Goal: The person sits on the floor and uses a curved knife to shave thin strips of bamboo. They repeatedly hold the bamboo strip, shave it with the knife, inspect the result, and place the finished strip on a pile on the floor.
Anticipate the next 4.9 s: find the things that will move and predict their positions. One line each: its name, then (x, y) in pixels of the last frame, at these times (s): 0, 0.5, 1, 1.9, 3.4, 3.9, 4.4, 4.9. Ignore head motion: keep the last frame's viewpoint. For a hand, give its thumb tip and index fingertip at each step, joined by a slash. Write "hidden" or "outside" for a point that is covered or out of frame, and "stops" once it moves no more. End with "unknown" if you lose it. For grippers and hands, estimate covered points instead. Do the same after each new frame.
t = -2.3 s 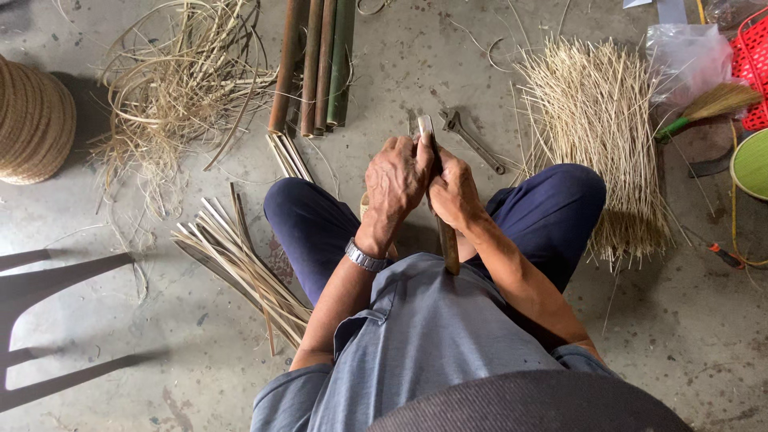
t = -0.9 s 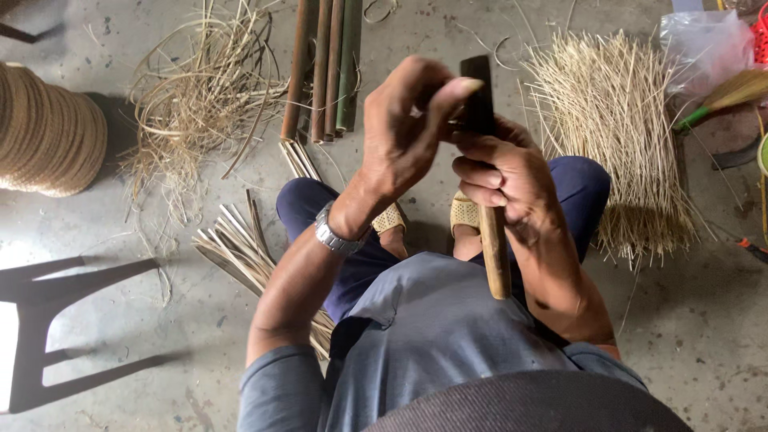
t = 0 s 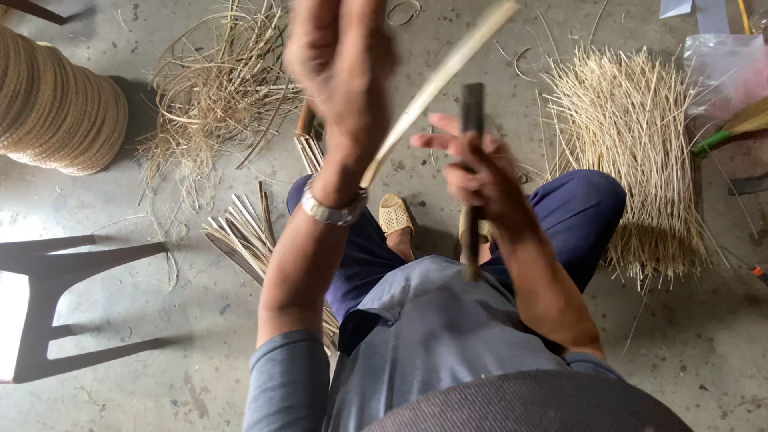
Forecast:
wooden-handled knife: (472, 180) (449, 157) (455, 162) (434, 146) (392, 176) (421, 180) (437, 192) (382, 198)
long flat bamboo strip: (414, 108) (467, 49) (369, 182) (413, 103) (365, 184) (339, 217) (326, 230) (357, 169)
left hand: (352, 8)/(363, 14) (471, 74)/(468, 60) (310, 99)/(331, 94) (407, 111)/(398, 86) (348, 146)/(333, 122) (303, 186)/(313, 173) (228, 198)/(240, 181) (354, 177)/(359, 167)
right hand: (468, 135)/(445, 133) (434, 109)/(434, 124) (449, 124)/(450, 125) (402, 111)/(402, 121) (361, 170)/(375, 181) (393, 162)/(392, 166) (418, 159)/(409, 168) (350, 188)/(365, 195)

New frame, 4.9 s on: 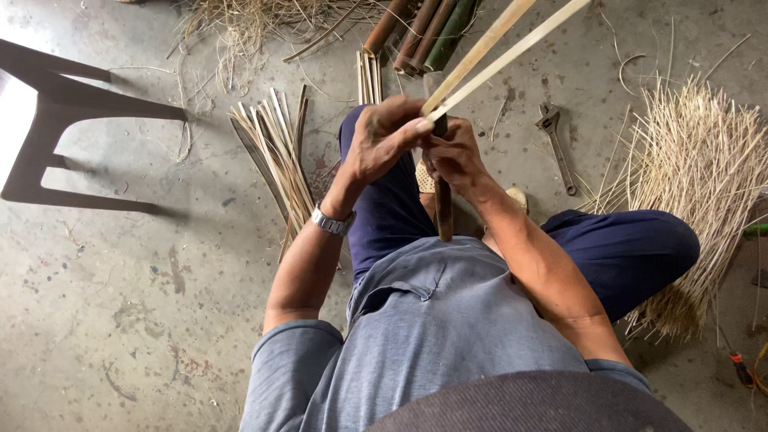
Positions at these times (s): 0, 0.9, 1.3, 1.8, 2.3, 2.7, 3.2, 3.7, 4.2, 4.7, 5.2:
wooden-handled knife: (440, 158) (454, 159) (459, 162) (535, 195) (510, 179) (513, 177) (592, 225) (588, 219) (575, 221) (592, 272) (578, 286)
long flat bamboo strip: (430, 114) (404, 98) (396, 80) (258, 74) (352, 53) (347, 41) (395, 115) (379, 90) (486, 129) (521, 222) (535, 245)
thin curved bamboo strip: hidden hidden hidden (608, 93) (492, 136) stops
left hand: (427, 123)/(435, 113) (384, 132)/(390, 128) (371, 125)/(378, 122) (265, 89)/(281, 81) (369, 79)/(382, 65) (343, 53)/(361, 49) (222, 15)/(234, 15) outside (486, 136)/(498, 128) (513, 223)/(528, 212) (523, 260)/(540, 236)
right hand: (411, 132)/(422, 146) (437, 126)/(436, 134) (444, 128)/(443, 136) (518, 147)/(519, 154) (486, 155)/(484, 160) (490, 155)/(490, 180) (566, 206)/(563, 212) (571, 185)/(572, 186) (583, 193)/(564, 190) (571, 266)/(555, 237) (547, 283)/(552, 239)

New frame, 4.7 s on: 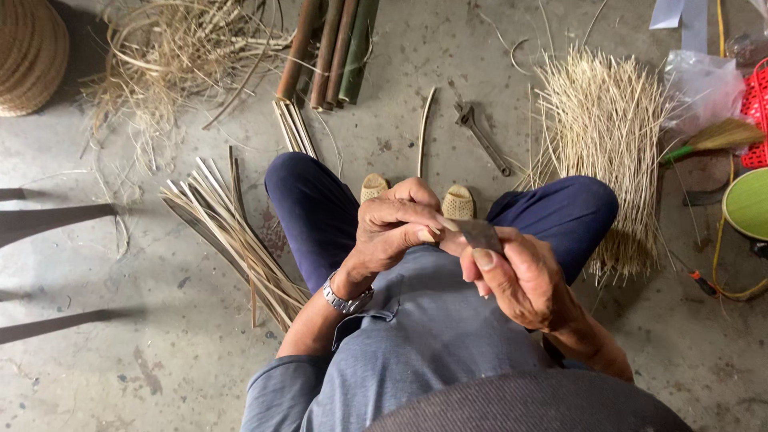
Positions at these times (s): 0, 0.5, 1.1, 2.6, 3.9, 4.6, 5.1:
wooden-handled knife: (498, 254) (489, 270) (486, 275) (487, 292) (505, 289) (501, 273) (496, 263)
long flat bamboo strip: (437, 232) (451, 248) (458, 249) (457, 270) (470, 264) (468, 259) (466, 252)
left hand: (431, 235)/(440, 223) (446, 262)/(452, 239) (450, 270)/(457, 246) (454, 288)/(455, 270) (473, 284)/(471, 272) (476, 267)/(471, 257) (478, 262)/(473, 253)
right hand: (482, 255)/(465, 236) (469, 274)/(459, 240) (470, 276)/(465, 251) (468, 292)/(472, 282) (499, 301)/(512, 294) (492, 290)/(510, 287) (496, 285)/(517, 280)

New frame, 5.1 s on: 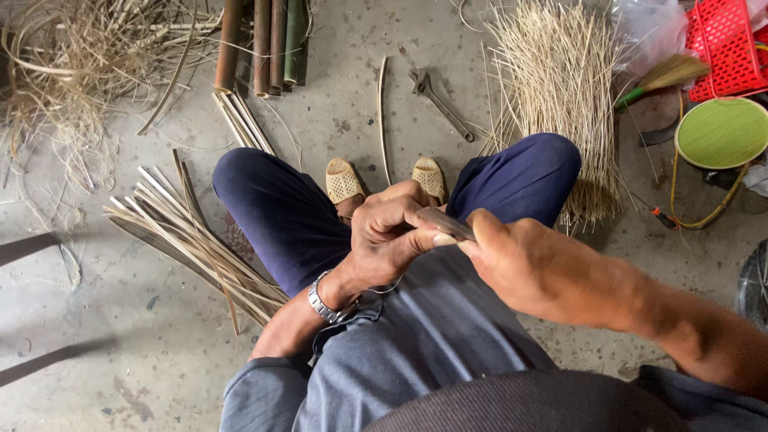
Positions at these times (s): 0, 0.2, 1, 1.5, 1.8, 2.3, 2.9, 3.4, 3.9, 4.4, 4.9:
wooden-handled knife: (466, 236) (468, 232) (471, 222) (471, 218) (479, 201) (468, 205) (404, 207) (395, 202) (392, 198) (389, 179) (389, 167)
long flat bamboo strip: (432, 230) (438, 222) (440, 209) (443, 204) (437, 184) (423, 161) (359, 165) (342, 158) (339, 150) (331, 142) (301, 142)
left hand: (446, 240)/(439, 230) (446, 236)/(440, 228) (445, 216)/(435, 210) (446, 215)/(447, 204) (434, 190)/(445, 181) (415, 160)/(423, 162) (372, 165)/(355, 121) (356, 156)/(334, 126) (350, 149)/(335, 128) (328, 143)/(319, 151) (258, 148)/(257, 145)
right hand: (468, 259)/(489, 251) (469, 254)/(486, 241) (458, 233)/(473, 218) (462, 231)/(481, 220) (462, 208)/(479, 201) (437, 180)/(438, 163) (376, 179)/(357, 167) (365, 175)/(343, 166) (363, 165)/(346, 166) (358, 147)/(343, 144) (361, 127)/(345, 115)

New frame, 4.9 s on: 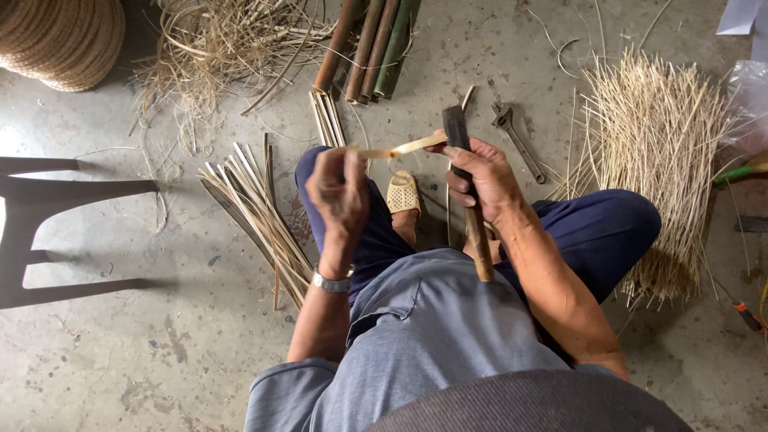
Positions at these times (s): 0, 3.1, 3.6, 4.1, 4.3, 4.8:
wooden-handled knife: (469, 192) hidden (705, 39) (739, 138) (755, 186) (564, 153)
long flat bamboo strip: (394, 152) hidden (494, 39) (464, 126) (478, 117) (516, 107)

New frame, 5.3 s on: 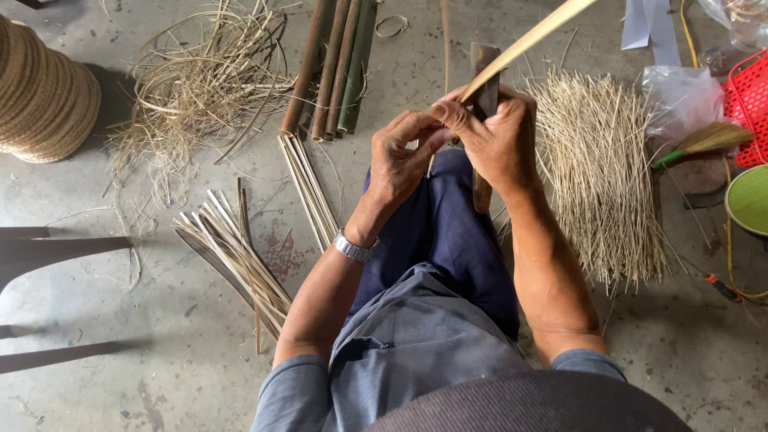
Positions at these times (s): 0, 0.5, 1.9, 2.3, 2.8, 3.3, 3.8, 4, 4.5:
wooden-handled knife: (484, 127) (490, 135) (464, 146) (457, 166) (467, 192) (402, 193) (405, 199) (392, 202) (386, 202)
long flat bamboo strip: (450, 108) (435, 124) (407, 152) (389, 165) (374, 180) (370, 178) (361, 194) (357, 196) (350, 195)
left hand: (449, 135)/(445, 118) (429, 126)/(426, 112) (415, 181)/(406, 142) (381, 169)/(390, 168) (323, 169)/(341, 161) (363, 181)/(360, 170) (330, 194)/(326, 182) (333, 197)/(335, 188) (323, 199)/(329, 192)
right hand: (438, 106)/(444, 105) (457, 103)/(457, 116) (429, 125)/(426, 134) (430, 138)/(426, 145) (448, 158)/(444, 162) (364, 170)/(370, 168) (374, 179)/(373, 183) (362, 183)/(364, 183) (345, 194)/(356, 188)

